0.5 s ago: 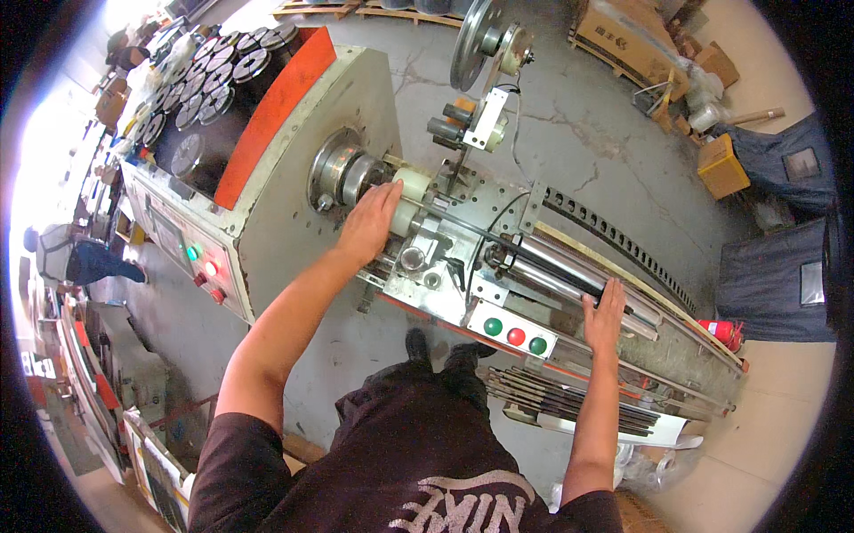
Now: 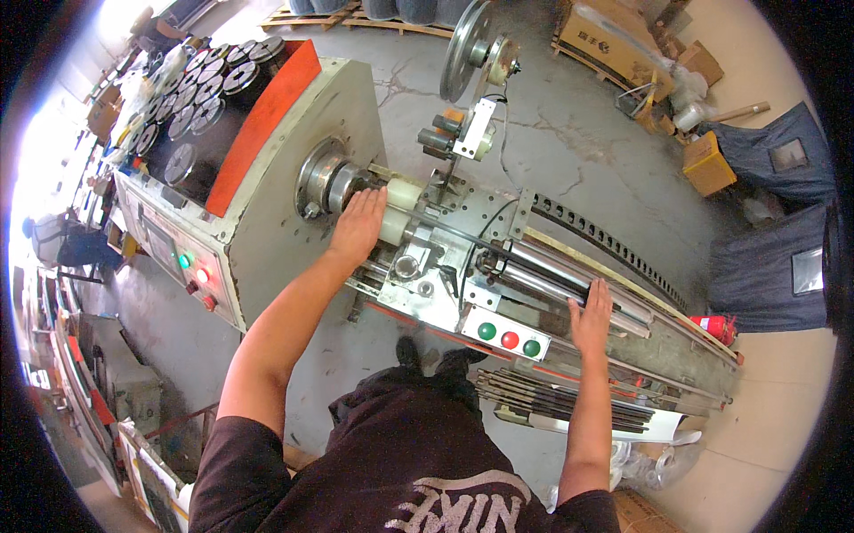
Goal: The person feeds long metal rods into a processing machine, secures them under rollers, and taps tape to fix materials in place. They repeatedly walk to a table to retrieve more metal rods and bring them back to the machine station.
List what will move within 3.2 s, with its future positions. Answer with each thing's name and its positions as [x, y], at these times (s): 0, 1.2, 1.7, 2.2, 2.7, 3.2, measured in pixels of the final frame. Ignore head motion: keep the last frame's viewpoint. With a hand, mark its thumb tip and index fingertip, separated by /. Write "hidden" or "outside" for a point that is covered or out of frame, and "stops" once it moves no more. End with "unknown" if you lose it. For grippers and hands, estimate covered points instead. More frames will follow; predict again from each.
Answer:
long dark metal rod: [483, 244] [455, 232] [451, 230] [445, 228] [433, 223] [418, 217]
left hand: [369, 221]/[382, 188] [355, 225]/[367, 191] [346, 220]/[355, 187] [357, 221]/[366, 198] [371, 226]/[383, 204] [338, 212]/[348, 188]
right hand: [574, 300]/[598, 280] [550, 295]/[570, 275] [546, 292]/[566, 274] [546, 295]/[569, 278] [515, 285]/[539, 265] [498, 278]/[524, 258]

